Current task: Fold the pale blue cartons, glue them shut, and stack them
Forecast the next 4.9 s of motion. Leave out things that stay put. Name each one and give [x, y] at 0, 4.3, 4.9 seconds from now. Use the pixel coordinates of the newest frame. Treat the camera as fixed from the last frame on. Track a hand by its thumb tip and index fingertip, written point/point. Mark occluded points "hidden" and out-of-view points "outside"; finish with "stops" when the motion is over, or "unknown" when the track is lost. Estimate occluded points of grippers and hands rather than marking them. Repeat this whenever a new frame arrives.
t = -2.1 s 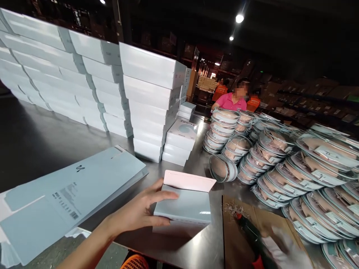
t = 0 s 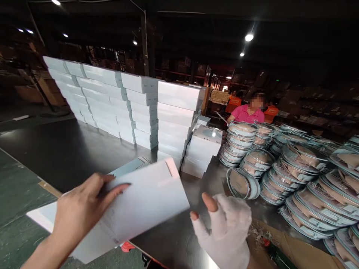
pale blue carton: [126, 209] outside [215, 253]
left hand: [121, 183]/[109, 183] outside/[199, 260] [185, 245]/[175, 209]
right hand: [200, 205]/[202, 195] outside [242, 266]/[229, 255]

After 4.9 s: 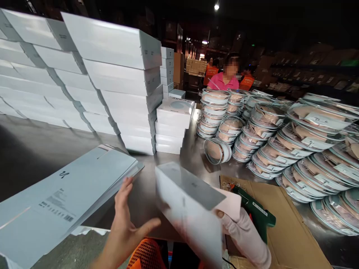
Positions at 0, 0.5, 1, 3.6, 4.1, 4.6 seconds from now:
pale blue carton: [192, 209] [154, 204] [185, 206] [190, 198] [191, 197] [182, 195]
green hot glue gun: [257, 211] [257, 211] [257, 211] hidden [252, 205] [253, 207]
round wrapped beige product with blue rim: [217, 151] [216, 149] [222, 168] hidden hidden hidden
left hand: [159, 213]/[146, 185] [136, 209]/[142, 197] [156, 207]/[171, 176] [184, 203]/[188, 183] [181, 200]/[183, 182] [165, 209]/[172, 186]
right hand: [212, 213]/[202, 208] [218, 149]/[228, 140] [232, 131]/[224, 136] unknown

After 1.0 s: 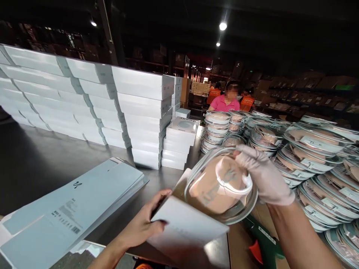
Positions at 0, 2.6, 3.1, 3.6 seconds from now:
pale blue carton: [188, 224] [192, 217] [193, 217] [184, 213]
green hot glue gun: [264, 239] hidden [254, 226] [256, 232]
left hand: [162, 222]/[174, 193] [186, 223]/[190, 201] [183, 219]/[185, 200] [167, 228]/[174, 203]

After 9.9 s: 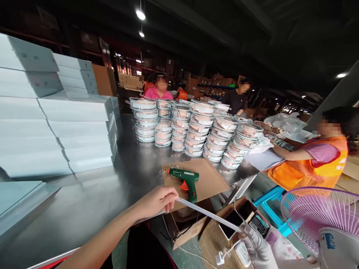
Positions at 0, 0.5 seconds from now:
long translucent glue stick: [209, 214] [228, 195]
left hand: [184, 193]/[178, 201] [200, 184]/[200, 184]
right hand: [242, 228]/[238, 221] [213, 186]/[209, 187]

